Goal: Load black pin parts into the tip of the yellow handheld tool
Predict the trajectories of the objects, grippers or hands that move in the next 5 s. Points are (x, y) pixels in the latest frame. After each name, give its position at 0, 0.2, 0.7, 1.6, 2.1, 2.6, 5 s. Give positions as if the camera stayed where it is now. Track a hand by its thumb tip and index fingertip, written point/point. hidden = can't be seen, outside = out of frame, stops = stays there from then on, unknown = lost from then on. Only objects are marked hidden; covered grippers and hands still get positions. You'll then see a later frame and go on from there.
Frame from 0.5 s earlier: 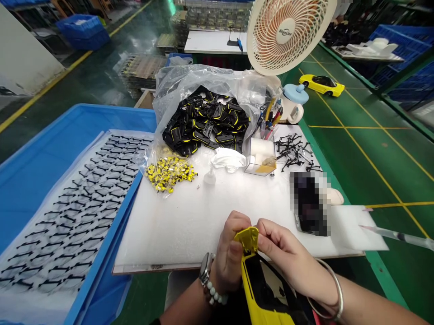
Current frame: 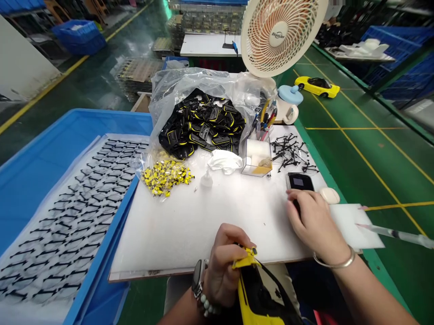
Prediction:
small translucent glue bottle: (206, 181) (206, 181) (206, 181) (206, 181) (206, 181) (207, 181) (296, 203)
right hand: (287, 208)/(285, 205) (306, 214)/(302, 209) (272, 243)/(270, 246) (251, 247)/(262, 263) (209, 193)/(217, 173) (205, 184)/(209, 179) (305, 208)/(304, 205)

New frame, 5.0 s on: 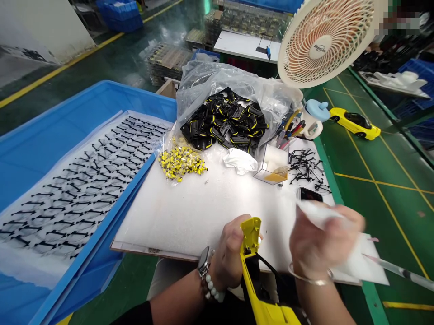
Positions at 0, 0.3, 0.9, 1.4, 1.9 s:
yellow toy car body with open flap: (263, 284) (266, 280) (273, 286) (276, 285) (274, 283)
small translucent glue bottle: (319, 215) (229, 182) (226, 184) stops
thin metal rod tool: hidden hidden (304, 159) (384, 196) (297, 237)
left hand: (238, 225)/(257, 244) (236, 216)/(252, 231) (237, 208)/(250, 223) (236, 207)/(254, 224) (236, 204)/(255, 222)
right hand: (325, 222)/(322, 219) (229, 187)/(237, 177) (301, 167)/(303, 160) (361, 192)/(406, 202) (321, 236)/(345, 244)

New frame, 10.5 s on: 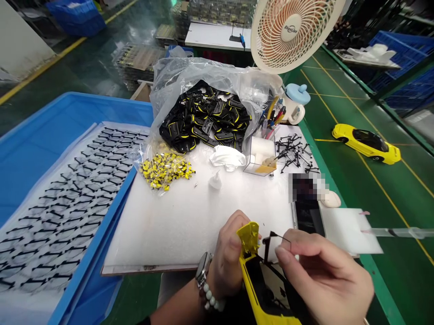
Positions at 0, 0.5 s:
black pin part with wire hook: (269, 246) (257, 239)
right hand: (277, 252)/(286, 255) (270, 247)/(282, 259)

